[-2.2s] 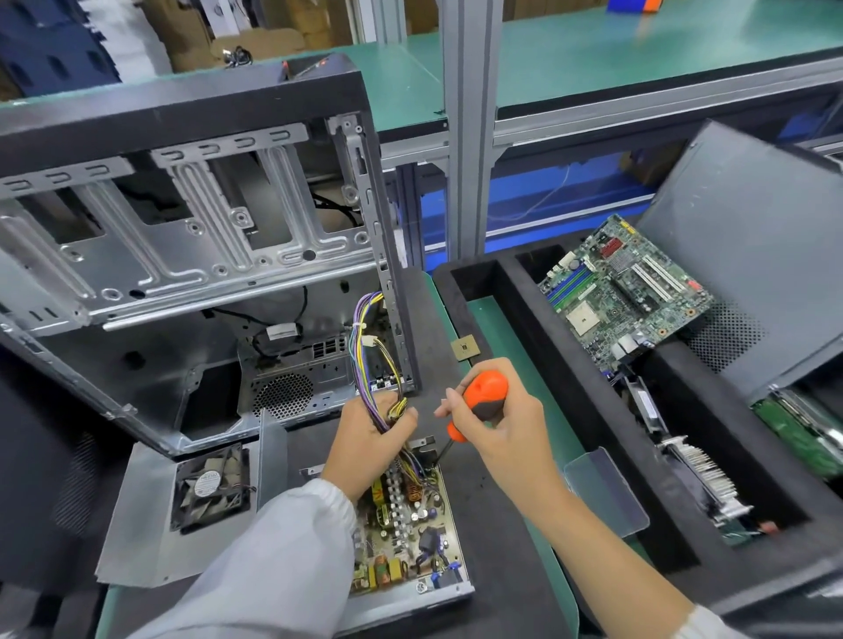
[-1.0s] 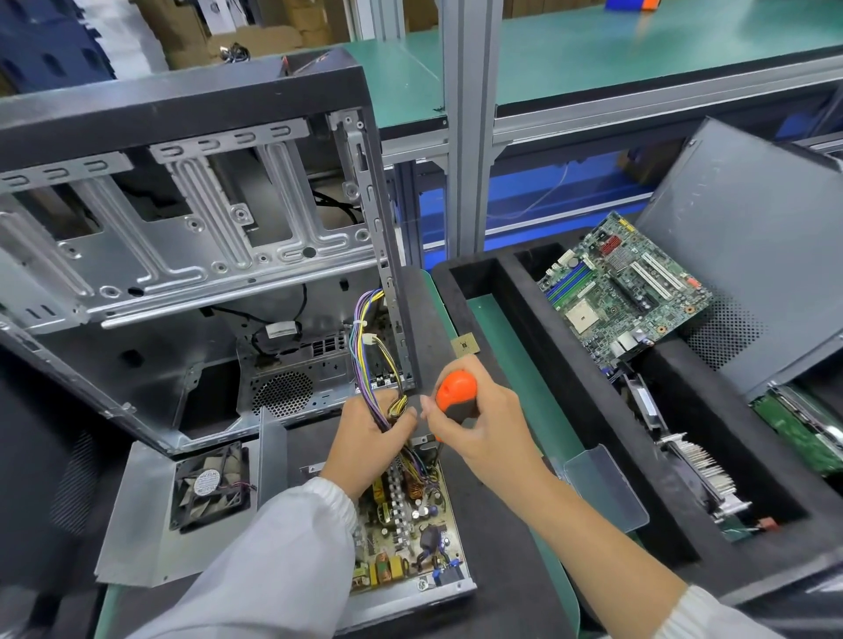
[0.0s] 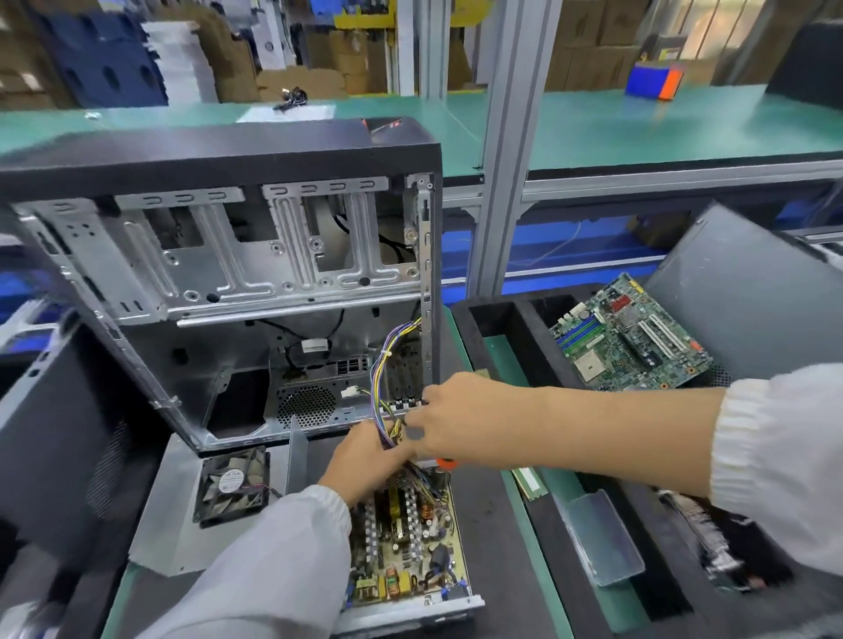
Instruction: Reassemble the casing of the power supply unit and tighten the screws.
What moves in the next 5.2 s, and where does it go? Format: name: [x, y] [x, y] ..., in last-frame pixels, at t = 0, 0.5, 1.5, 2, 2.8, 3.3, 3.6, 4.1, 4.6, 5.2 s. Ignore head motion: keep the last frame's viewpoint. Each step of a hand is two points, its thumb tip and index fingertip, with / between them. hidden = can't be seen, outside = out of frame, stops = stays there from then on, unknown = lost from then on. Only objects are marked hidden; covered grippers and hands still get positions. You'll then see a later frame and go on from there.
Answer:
orange and black screwdriver: [445, 462] [458, 444] [465, 454] [470, 463] hidden hidden hidden hidden hidden hidden
right hand: [439, 432]/[409, 435] [451, 436]/[478, 435] [462, 426]/[487, 428] [487, 432]/[483, 433] [464, 435]/[461, 435] [452, 434]/[440, 431] [452, 442]/[439, 426] [452, 433]/[437, 424] [458, 436]/[440, 425] [461, 448]/[452, 436]

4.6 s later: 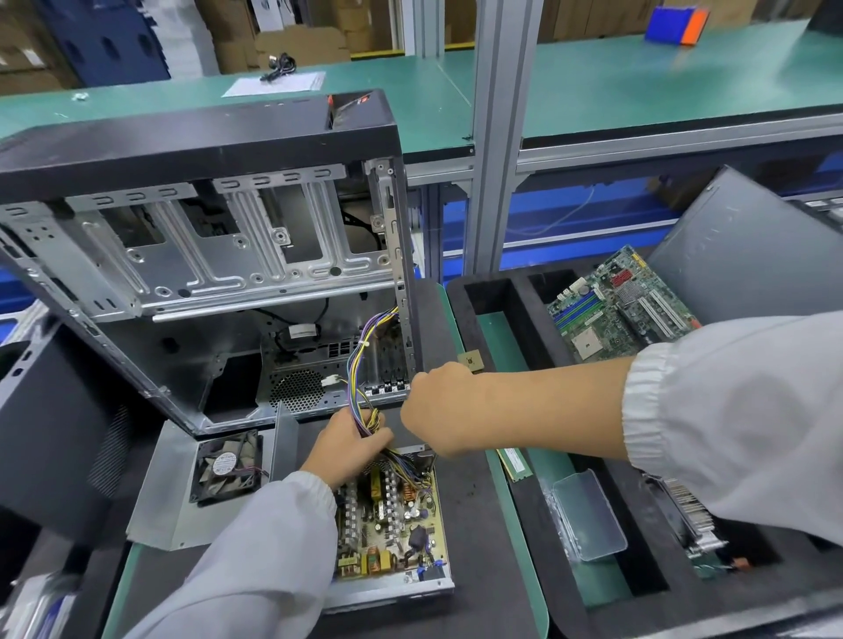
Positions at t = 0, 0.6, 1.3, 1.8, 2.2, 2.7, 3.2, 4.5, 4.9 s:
orange and black screwdriver: hidden hidden hidden [447, 437] [439, 454] [439, 455] hidden hidden hidden
right hand: [433, 425]/[418, 413] [435, 437]/[428, 424] [435, 415]/[428, 410] [444, 405]/[433, 394] [438, 415]/[428, 407] [437, 409]/[428, 404] [438, 417]/[428, 404] [429, 412]/[422, 405] [429, 412]/[422, 407]

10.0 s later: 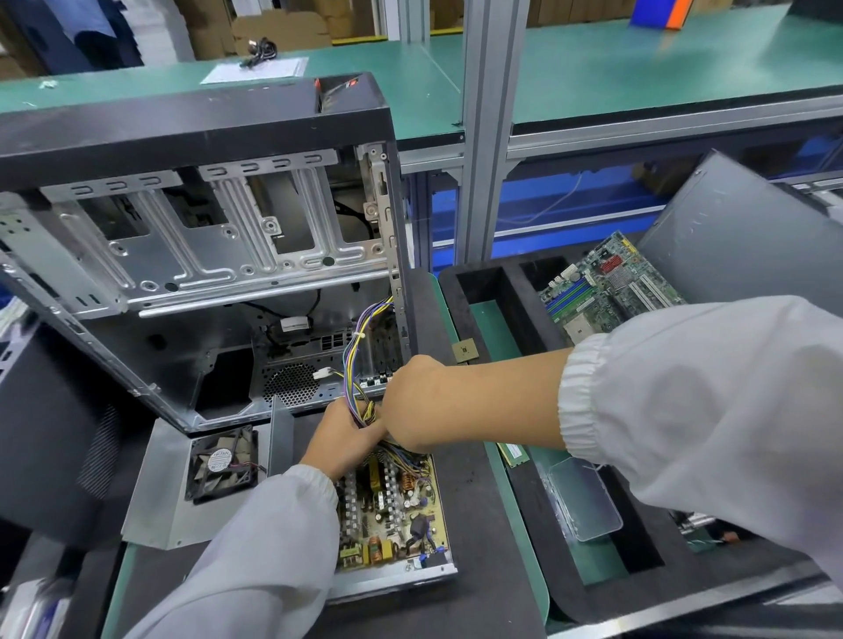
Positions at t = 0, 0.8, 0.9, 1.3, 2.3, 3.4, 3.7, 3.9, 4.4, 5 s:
orange and black screwdriver: hidden hidden hidden hidden [448, 440] [446, 450] [446, 454] [446, 452] [500, 447] [460, 434]
right hand: [413, 422]/[413, 425] [428, 424]/[419, 416] [424, 420]/[415, 415] [441, 411]/[427, 403] [430, 458]/[436, 458] [432, 461]/[436, 466] [434, 465]/[439, 473] [435, 469]/[431, 464] [488, 453]/[499, 463] [467, 411]/[458, 398]

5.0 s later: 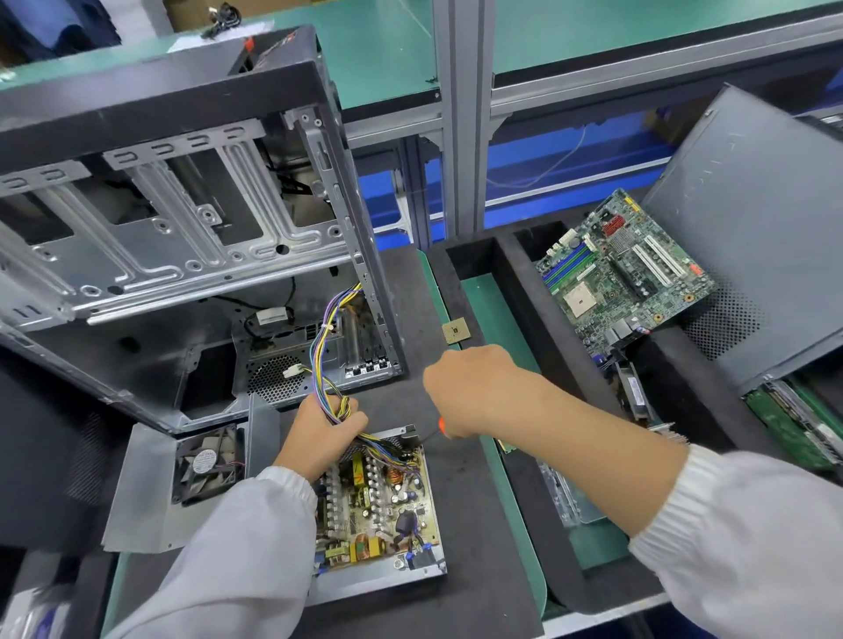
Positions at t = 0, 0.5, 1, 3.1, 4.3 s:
orange and black screwdriver: [443, 427] [437, 433] [432, 436] hidden [454, 464]
right hand: [448, 401]/[440, 387] [448, 398]/[432, 383] [448, 401]/[441, 392] [456, 444]/[461, 449] [482, 458]/[474, 451]

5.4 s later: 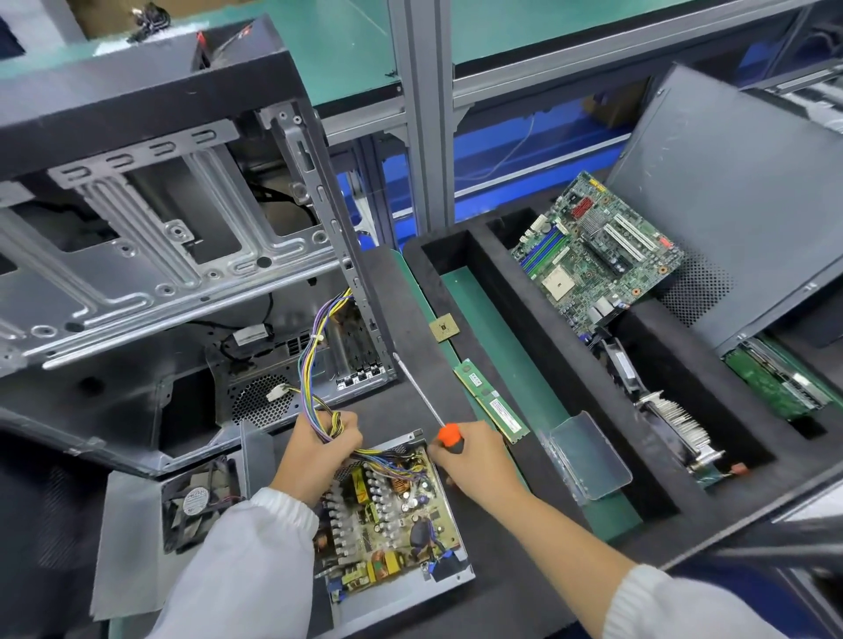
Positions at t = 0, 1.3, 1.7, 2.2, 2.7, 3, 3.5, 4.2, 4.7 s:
orange and black screwdriver: [448, 432] [473, 403] [276, 456] [260, 483] [302, 497] [379, 453] [389, 495] [368, 495] [342, 473]
open power supply unit with wires: [386, 519] [388, 522] [375, 539] [375, 539] [375, 539] [375, 539] [375, 539] [363, 541] [309, 535]
left hand: [359, 435]/[331, 448] [376, 417]/[339, 448] [281, 439]/[310, 454] [172, 610]/[208, 602] [164, 613]/[203, 582] [154, 608]/[205, 570] [222, 547]/[241, 560] [271, 562]/[311, 606] [193, 567]/[300, 573]
right hand: [432, 445]/[445, 461] [445, 424]/[452, 434] [236, 497]/[269, 479] [229, 503]/[265, 534] [272, 517]/[298, 537] [364, 461]/[389, 481] [375, 491]/[398, 489] [364, 503]/[384, 504] [333, 494]/[357, 516]

